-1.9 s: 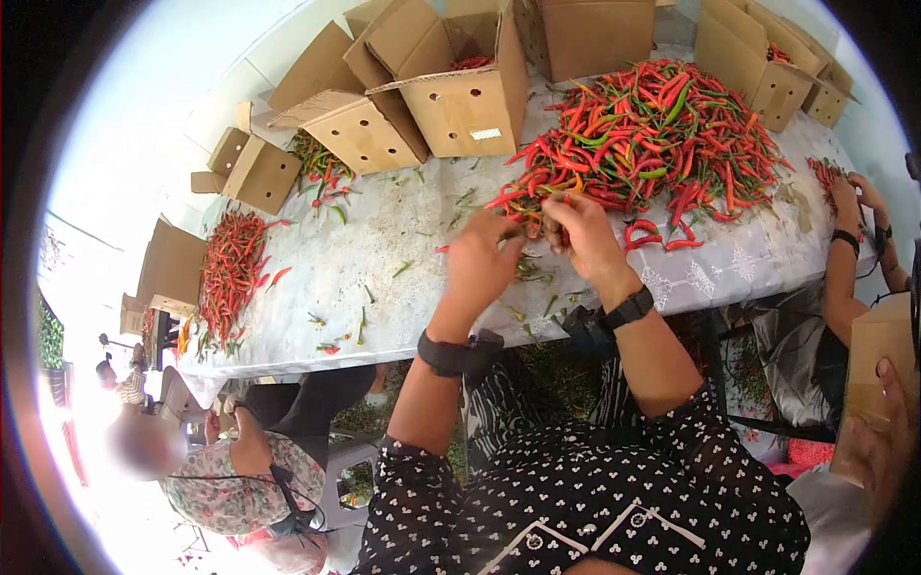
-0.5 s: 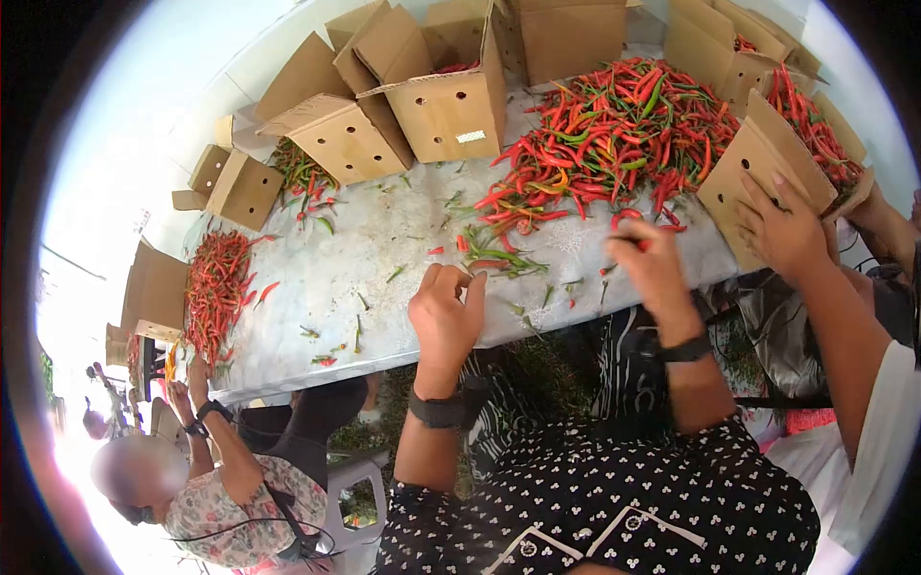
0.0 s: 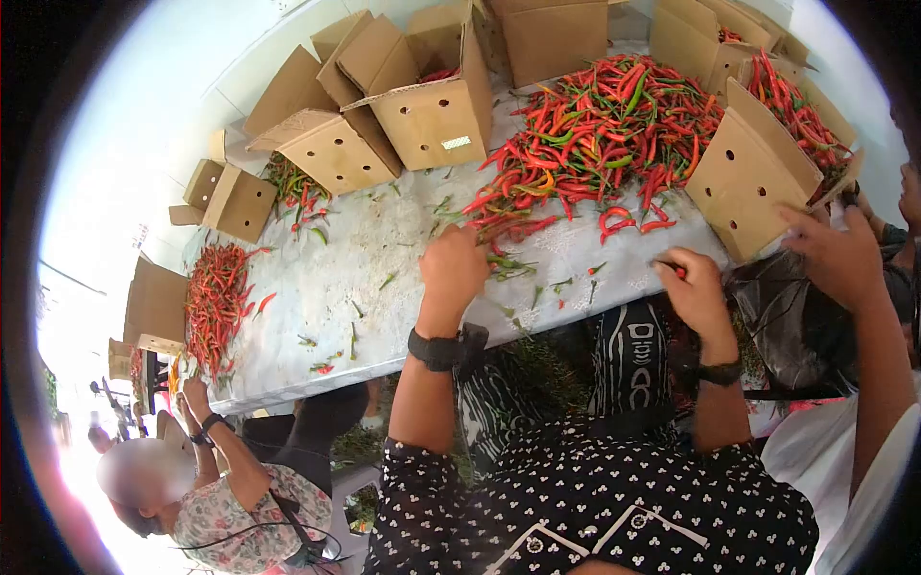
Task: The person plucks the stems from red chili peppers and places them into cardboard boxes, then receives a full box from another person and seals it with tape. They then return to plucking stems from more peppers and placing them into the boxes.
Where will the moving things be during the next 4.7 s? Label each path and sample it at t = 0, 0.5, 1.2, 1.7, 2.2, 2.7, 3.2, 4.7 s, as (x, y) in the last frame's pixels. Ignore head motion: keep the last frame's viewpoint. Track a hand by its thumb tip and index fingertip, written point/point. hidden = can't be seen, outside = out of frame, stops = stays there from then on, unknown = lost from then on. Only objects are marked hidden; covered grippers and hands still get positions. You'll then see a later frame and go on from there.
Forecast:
bunch of red chili peppers: (678, 272) (539, 239) (550, 220) (542, 234) (663, 236) (750, 259) hidden (522, 254)
left hand: (478, 248)/(469, 245) (502, 279)/(504, 279) (537, 252)/(529, 253) (535, 263)/(536, 267) (550, 261)/(543, 259) (616, 229)/(619, 220) (531, 223)/(529, 210) (477, 230)/(480, 230)
right hand: (658, 269)/(658, 260) (514, 244)/(509, 252) (547, 225)/(542, 231) (540, 238)/(532, 240) (651, 234)/(643, 231) (733, 242)/(734, 234) (740, 217)/(733, 223) (516, 226)/(504, 229)

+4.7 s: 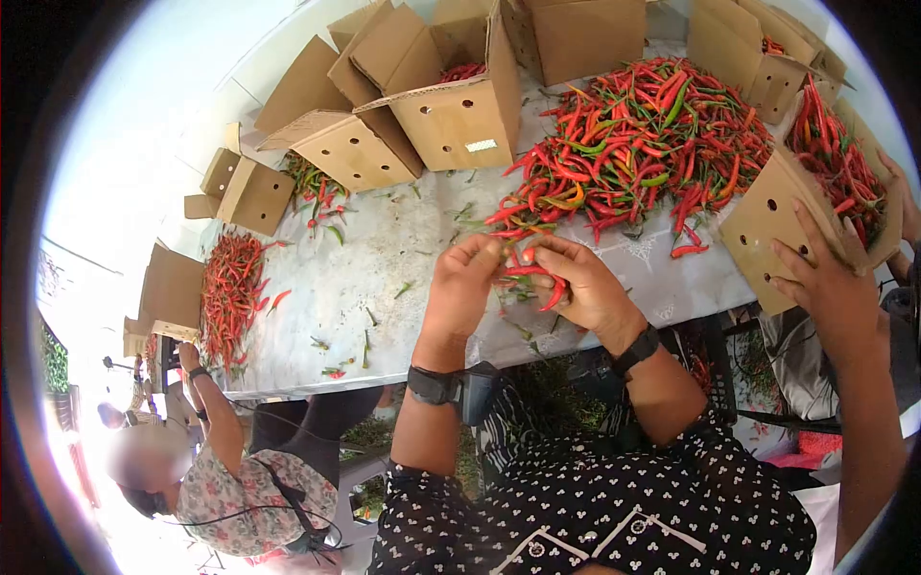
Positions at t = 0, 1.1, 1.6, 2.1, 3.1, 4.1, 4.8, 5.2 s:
bunch of red chili peppers: (544, 279) (561, 255) (527, 272) (554, 260) (579, 246) (552, 250) (512, 256) (497, 302)
green chili pepper: hidden (523, 279) (523, 279) (523, 279) (523, 279) (501, 254) (471, 249) hidden
left hand: (498, 251)/(501, 250) (506, 265)/(502, 249) (482, 265)/(478, 266) (496, 299)/(492, 285) (495, 248)/(492, 241) (495, 274)/(497, 270) (461, 260)/(452, 260) (317, 210)/(309, 205)
right hand: (540, 249)/(527, 250) (530, 259)/(525, 254) (500, 291)/(514, 296) (539, 223)/(528, 229) (560, 211)/(562, 223) (524, 254)/(528, 250) (493, 260)/(509, 254) (480, 317)/(484, 308)

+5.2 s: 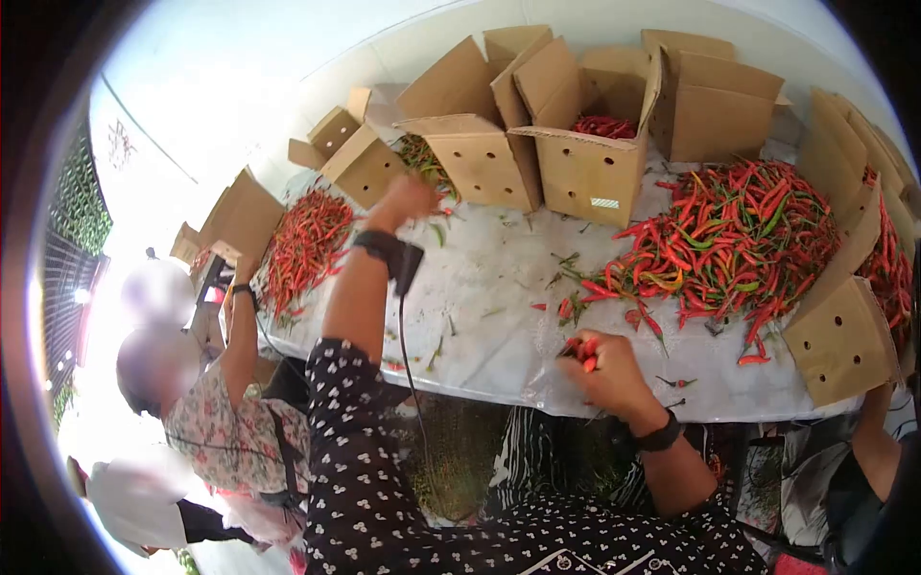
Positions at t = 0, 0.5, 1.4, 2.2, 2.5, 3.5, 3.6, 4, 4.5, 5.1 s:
bunch of red chili peppers: (584, 355) (572, 377) (629, 319) (633, 314) (622, 318) (643, 317) (640, 318) (636, 309) (618, 317) (610, 335)
small heap of chili peppers: hidden (633, 280) (568, 286) (579, 281) stops
left hand: (427, 205)/(421, 197) (617, 250)/(622, 219) (538, 233)/(565, 236) (604, 282)/(606, 264) (604, 307)/(607, 295) (551, 288)/(543, 290) (558, 297)/(556, 305) (604, 331)/(601, 330) (593, 333)/(585, 324) (573, 330)/(571, 334)
right hand: (565, 364)/(569, 356) (548, 398)/(562, 390) (596, 328)/(601, 321) (611, 318)/(613, 321) (599, 326)/(605, 328) (637, 303)/(630, 302) (629, 306)/(625, 305) (619, 307)/(618, 303) (603, 319)/(606, 314) (598, 337)/(602, 336)

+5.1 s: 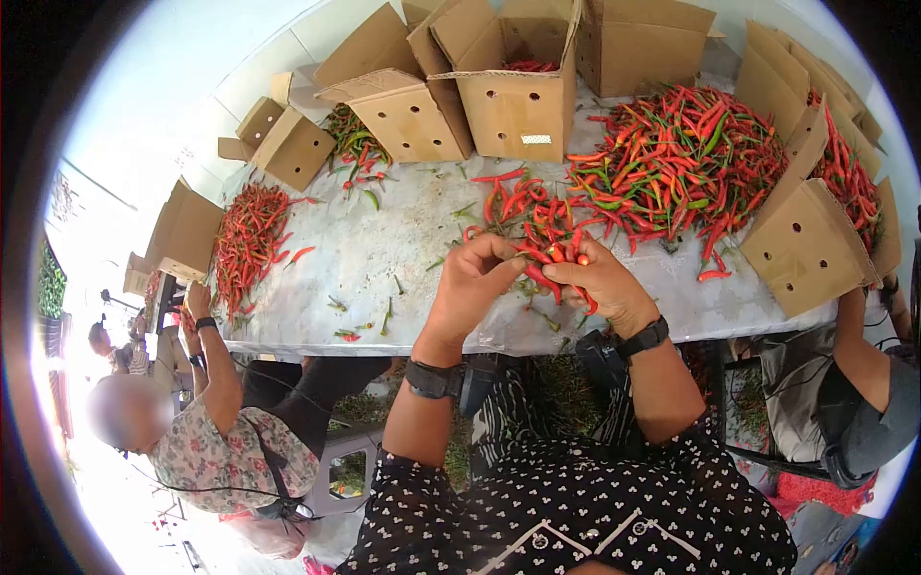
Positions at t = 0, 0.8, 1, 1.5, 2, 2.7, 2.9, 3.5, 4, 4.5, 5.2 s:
bunch of red chili peppers: (558, 262) (502, 21) hidden hidden hidden hidden hidden hidden hidden hidden hidden
bunch of red chili peppers: hidden hidden hidden hidden hidden (542, 259) (570, 261) (614, 236) (604, 238) (650, 237) (638, 230)
left hand: (520, 262)/(518, 266) (494, 282)/(489, 277) (503, 282)/(495, 279) (516, 288)/(504, 284) (519, 293)/(509, 289) (531, 262)/(533, 270) (545, 252)/(548, 267) (547, 230)/(551, 221) (587, 223)/(576, 218) (588, 242)/(584, 229) (622, 227)/(624, 226)
right hand: (547, 265)/(551, 265) outside (521, 64)/(536, 63) (548, 241)/(550, 229) (549, 245)/(548, 237) (550, 275)/(551, 265) (579, 263)/(573, 261) (608, 226)/(601, 220) (583, 243)/(585, 243) (655, 214)/(646, 213) (635, 233)/(628, 226)

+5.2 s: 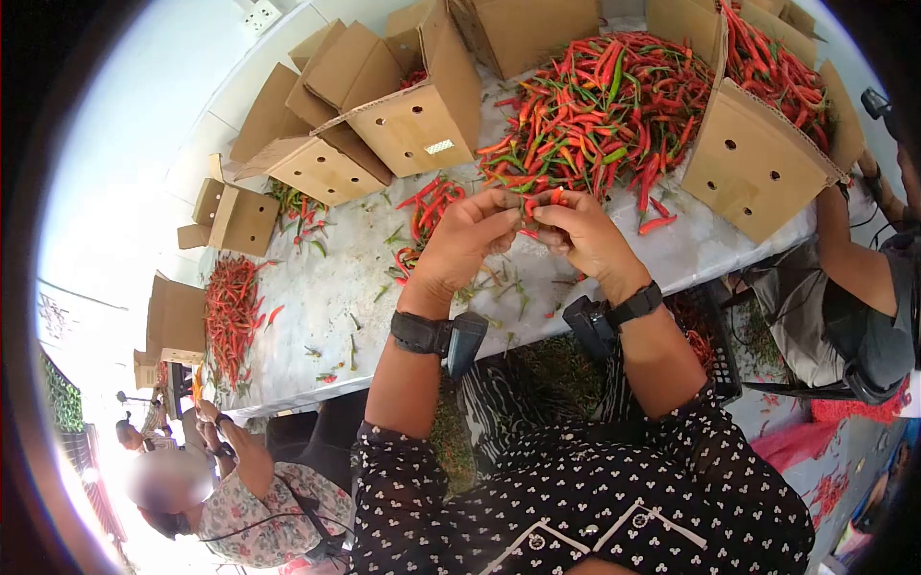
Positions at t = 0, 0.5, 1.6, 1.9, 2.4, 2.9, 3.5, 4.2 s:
bunch of red chili peppers: (541, 207) (565, 220) (560, 217) (603, 199) (609, 194) (576, 202) (622, 197) (566, 202)
left hand: (518, 210)/(522, 208) (507, 177)/(510, 178) (526, 199)/(530, 209) (528, 213)/(519, 232) (538, 210)/(528, 202) (546, 219)/(543, 219) (563, 202)/(558, 190) (537, 184)/(535, 193)
right hand: (537, 211)/(530, 206) (550, 198)/(547, 192) (532, 230)/(534, 224) (593, 176)/(585, 178) (602, 161)/(604, 176) (547, 204)/(549, 198) (630, 161)/(621, 165) (543, 210)/(544, 204)

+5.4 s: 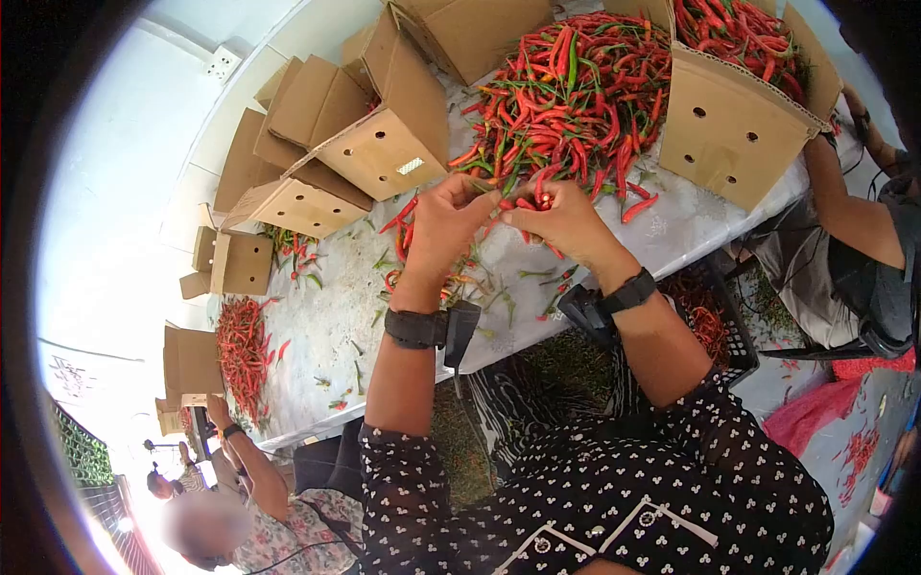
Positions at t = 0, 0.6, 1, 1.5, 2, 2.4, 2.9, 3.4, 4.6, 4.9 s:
bunch of red chili peppers: (532, 200) (530, 205) (535, 206) (531, 211) (565, 199) (552, 210) (521, 233) (567, 200) (590, 188) (584, 188)
left hand: (495, 194)/(495, 194) (471, 193)/(479, 209) (502, 213)/(497, 210) (501, 216)/(499, 217) (506, 203)/(492, 200) (497, 219)/(486, 210) (484, 218)/(484, 225) (511, 226)/(515, 213) (533, 222)/(523, 226) (545, 210)/(530, 197)
right hand: (505, 216)/(506, 210) (507, 228)/(508, 219) (522, 218)/(529, 205) (522, 223)/(523, 210) (560, 166)/(551, 171) (532, 185)/(534, 186) (494, 231)/(494, 230) (559, 169)/(546, 164) (598, 138)/(592, 151) (587, 143)/(584, 156)

